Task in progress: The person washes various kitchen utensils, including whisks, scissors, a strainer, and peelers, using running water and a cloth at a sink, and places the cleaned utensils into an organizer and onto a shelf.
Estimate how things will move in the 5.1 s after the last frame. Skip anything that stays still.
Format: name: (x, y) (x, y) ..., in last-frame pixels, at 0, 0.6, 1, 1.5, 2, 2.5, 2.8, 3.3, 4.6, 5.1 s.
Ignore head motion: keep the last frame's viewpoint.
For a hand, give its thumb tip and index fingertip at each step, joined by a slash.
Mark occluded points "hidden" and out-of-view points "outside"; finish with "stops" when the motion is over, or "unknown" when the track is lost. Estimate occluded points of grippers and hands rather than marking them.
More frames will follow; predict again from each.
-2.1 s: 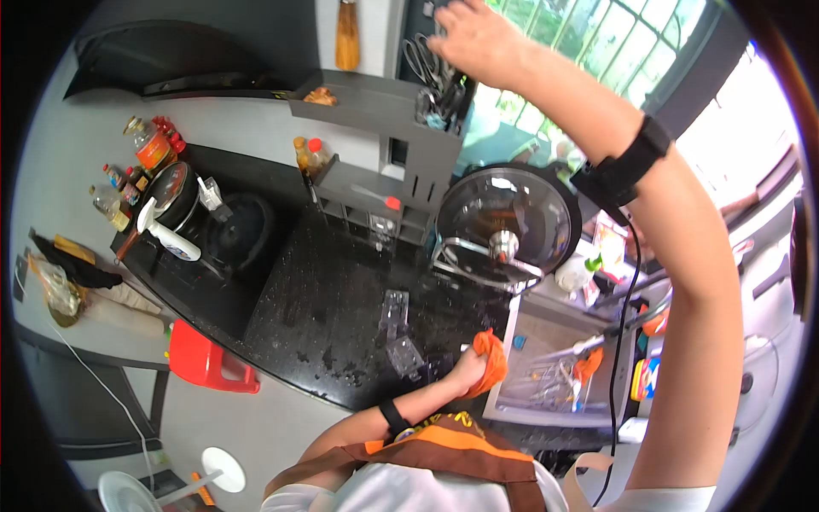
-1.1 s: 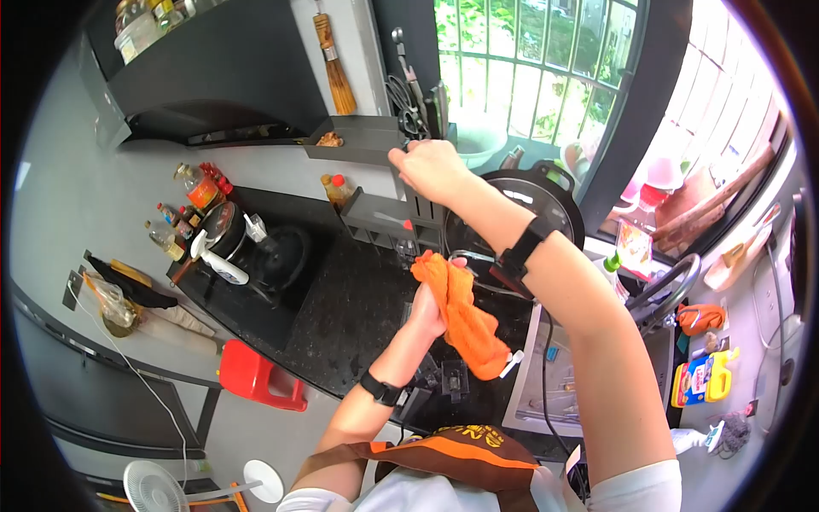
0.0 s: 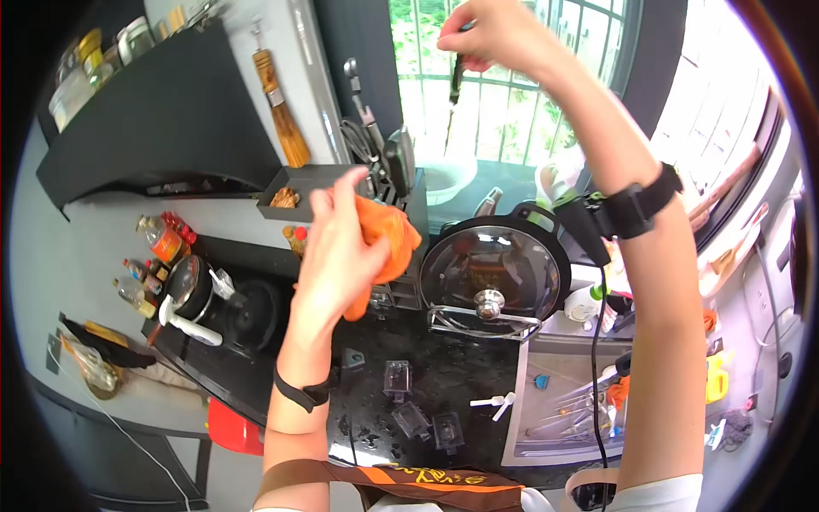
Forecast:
orange cloth: (381, 243) (392, 242) (409, 301) (538, 390) (544, 432) (530, 428) stops
black-handled knife: (456, 87) (404, 126) hidden hidden hidden hidden hidden hidden hidden hidden
pink-handled knife: hidden hidden hidden (516, 389) (516, 389) (516, 389) hidden hidden (544, 377) (557, 398)
slim metal utensil: hidden hidden hidden hidden hidden hidden hidden hidden (583, 377) (602, 400)
left hand: (368, 225)/(353, 161) (385, 220)/(372, 161) (396, 285)/(399, 225) (556, 375)/(563, 339) (548, 427)/(549, 417) (541, 414)/(537, 405) (541, 389)/(540, 378) (558, 387)/(553, 384) (546, 384)/(540, 381) (562, 398)/(557, 397)
right hand: (440, 46)/(446, 48) (410, 116)/(415, 115) (402, 135)/(407, 98) (614, 393)/(614, 398) (572, 417)/(574, 419) (568, 474)/(561, 465) (592, 457)/(589, 450) (623, 423)/(617, 425) (588, 373)/(582, 375) (602, 408)/(600, 411)

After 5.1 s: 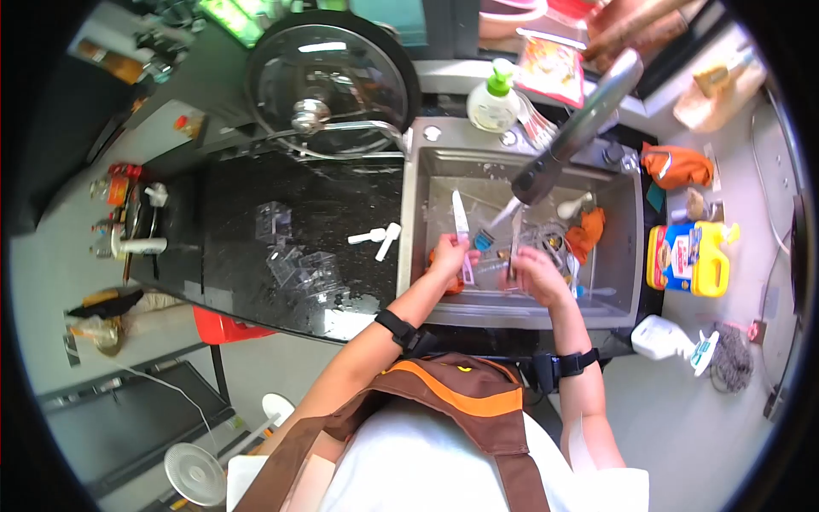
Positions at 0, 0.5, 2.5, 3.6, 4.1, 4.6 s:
pink-handled knife: (462, 236) (438, 274) hidden (486, 233) hidden hidden
slim metal utensil: (514, 243) (485, 273) hidden hidden hidden hidden
cream-handled peeler: hidden hidden hidden hidden (533, 225) (501, 232)
left hand: (467, 236)/(464, 234) (444, 273)/(441, 273) unknown
right hand: (515, 256)/(512, 260) (506, 271)/(513, 267) unknown

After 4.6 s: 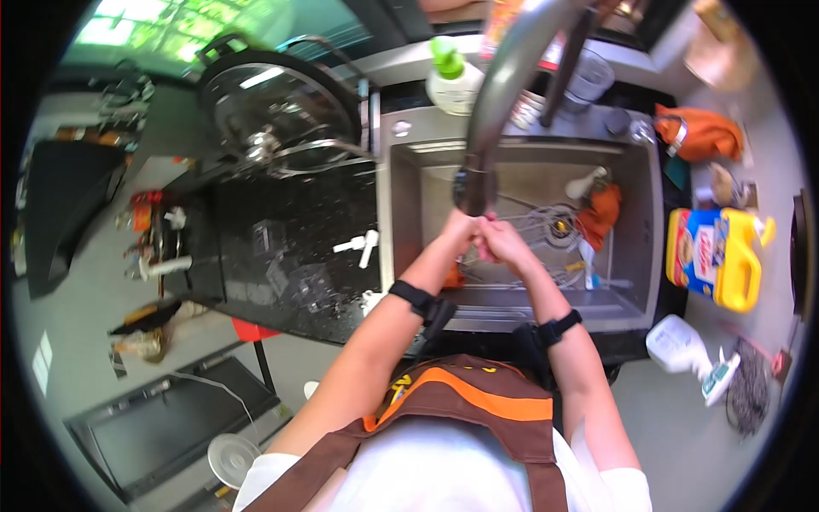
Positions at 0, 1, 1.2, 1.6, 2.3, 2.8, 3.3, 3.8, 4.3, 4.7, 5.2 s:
orange cloth: (453, 275) (453, 275) (453, 275) (453, 275) (439, 261) (437, 258) (467, 242) (477, 238) (476, 239) (449, 256) (465, 250)
cream-handled peeler: (482, 230) (688, 226) (740, 245) (749, 232) (417, 291) (417, 261) (463, 270) (468, 281) hidden hidden hidden
left hand: (483, 196)/(484, 208) (689, 248)/(693, 219) (747, 244)/(752, 230) (753, 225)/(760, 225) (424, 303)/(431, 287) (406, 246)/(426, 248) (458, 266)/(466, 264) (449, 259)/(446, 241) (462, 246)/(470, 261) (446, 220)/(466, 229) (436, 221)/(454, 223)
right hand: (480, 214)/(477, 237) (776, 272)/(785, 236) (771, 260)/(779, 231) (761, 247)/(775, 232) (454, 272)/(454, 268) (438, 274)/(438, 253) (472, 237)/(480, 229) (462, 242)/(472, 236) (462, 244)/(473, 234) (445, 270)/(444, 250) (455, 263)/(461, 248)

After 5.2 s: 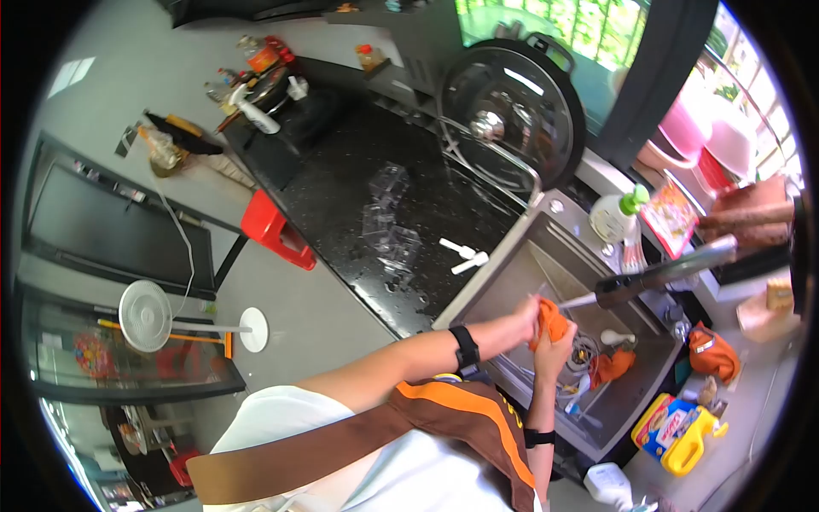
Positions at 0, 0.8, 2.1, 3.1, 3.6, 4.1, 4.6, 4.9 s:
orange cloth: (550, 321) (554, 320) (560, 326) (579, 311) (561, 318) (556, 342) (536, 355) (536, 355)
pink-handled knife: hidden hidden (553, 322) (554, 321) (542, 332) (539, 305) (550, 285) (560, 292)
cream-handled peeler: hidden hidden hidden (542, 334) (540, 336) (550, 270) (535, 289) (524, 295)
left hand: (537, 287)/(548, 298) (555, 303)/(566, 314) (545, 340)/(541, 330) (552, 337)/(545, 330) (550, 331)/(549, 326) (560, 274)/(559, 288) (560, 263)/(556, 274) (544, 278)/(546, 285)
right hand: (540, 325)/(552, 318) (542, 325)/(554, 319) (558, 320)/(565, 321) (591, 309)/(595, 308) (564, 320)/(569, 315) (558, 340)/(564, 332) (571, 310)/(568, 307) (574, 291)/(579, 289)

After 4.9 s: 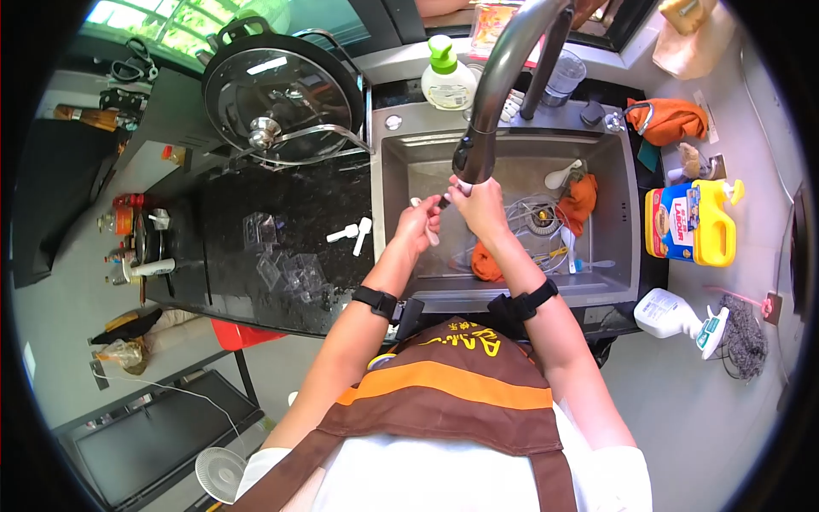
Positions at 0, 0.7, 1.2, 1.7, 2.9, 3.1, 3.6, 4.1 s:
pink-handled knife: (454, 191) (454, 190) (491, 193) (454, 208) (458, 230) (463, 215) (456, 220) (478, 208)
cream-handled peeler: (425, 221) (433, 226) (432, 242) (443, 234) (435, 244) (424, 248) (421, 249) (435, 241)
left hand: (429, 193)/(437, 196) (449, 203)/(450, 204) (443, 216)/(445, 217) (451, 202)/(463, 200) (454, 224)/(460, 222) (437, 221)/(445, 220) (432, 224)/(436, 223) (447, 215)/(452, 217)
right hand: (454, 185)/(458, 178) (455, 188)/(456, 179) (517, 174)/(516, 169) (456, 228)/(450, 220) (455, 185)/(451, 181) (463, 174)/(460, 168) (457, 179)/(453, 170) (467, 187)/(467, 187)

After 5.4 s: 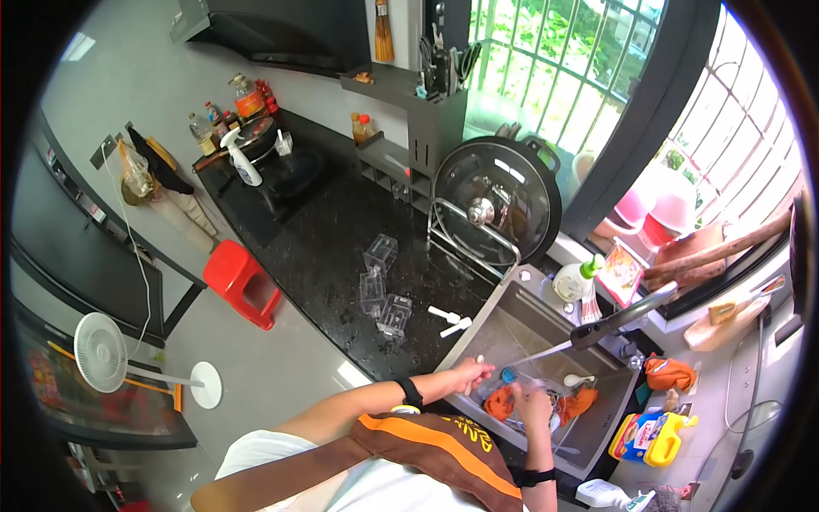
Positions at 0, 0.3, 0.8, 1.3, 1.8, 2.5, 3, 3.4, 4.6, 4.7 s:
pink-handled knife: (520, 396) (555, 283) (453, 32) (444, 69) hidden hidden hidden (435, 74) hidden hidden
cream-handled peeler: (476, 370) (466, 364) (460, 357) (454, 350) (447, 342) (484, 366) (473, 370) hidden (489, 368) (491, 367)
blue peeler with metal handle: (508, 375) (508, 375) (508, 375) (508, 375) (508, 375) (507, 374) (523, 355) (516, 344) (544, 348) (549, 352)
left hand: (490, 364)/(493, 367) (482, 360)/(484, 363) (467, 353)/(470, 357) (460, 341)/(464, 347) (458, 339)/(469, 336) (489, 368)/(488, 371) (473, 372)/(470, 372) (492, 390)/(497, 386) (490, 375)/(485, 380) (493, 373)/(488, 379)
right hand: (517, 385)/(523, 381) (534, 269)/(536, 261) (427, 38)/(439, 44) (422, 71)/(436, 74) (476, 239)/(479, 235) (497, 387)/(496, 383) (515, 368)/(520, 368) (522, 366)/(531, 339) (553, 344)/(542, 345) (554, 351)/(546, 350)

